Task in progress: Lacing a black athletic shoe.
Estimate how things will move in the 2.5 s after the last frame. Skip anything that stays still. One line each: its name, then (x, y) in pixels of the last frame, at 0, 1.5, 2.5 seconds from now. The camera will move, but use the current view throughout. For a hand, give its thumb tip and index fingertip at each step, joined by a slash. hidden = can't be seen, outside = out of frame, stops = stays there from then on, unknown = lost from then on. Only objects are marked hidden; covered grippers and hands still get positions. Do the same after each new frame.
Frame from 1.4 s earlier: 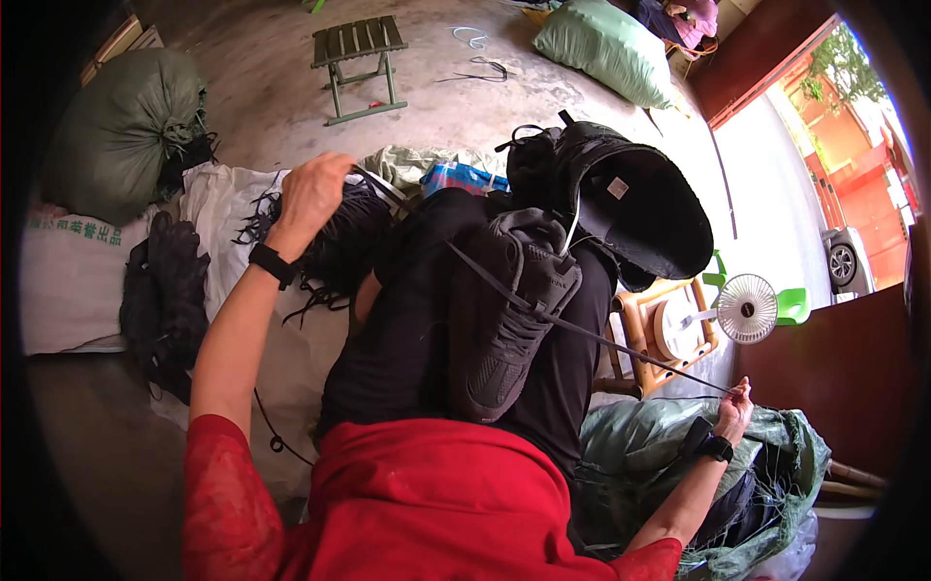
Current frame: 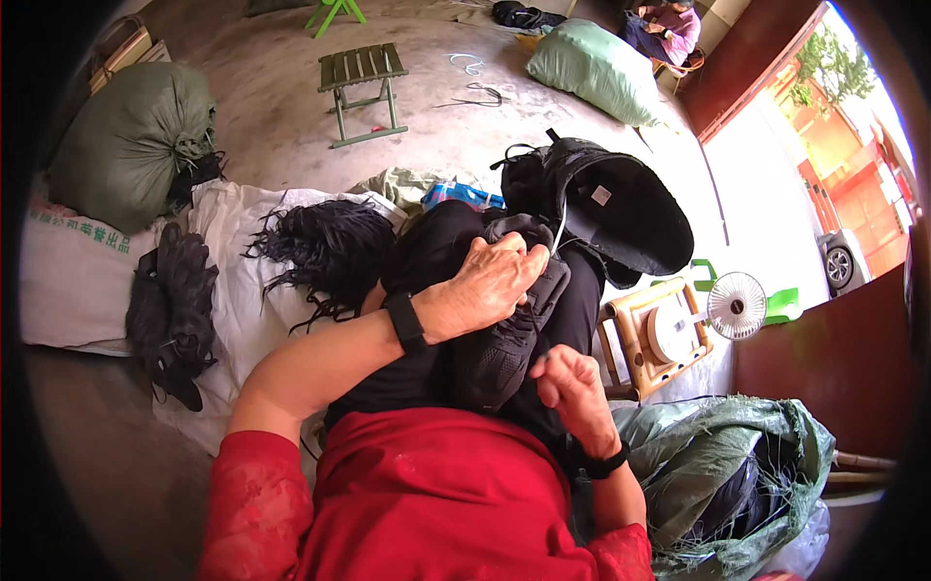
black shoelace: (524, 322) (448, 286) (517, 304)
left hand: (521, 296)/(537, 271) (165, 211)/(169, 200) (477, 272)/(477, 266)
right hand: (548, 358)/(537, 374) (558, 320)/(552, 326) (549, 309)/(550, 314)

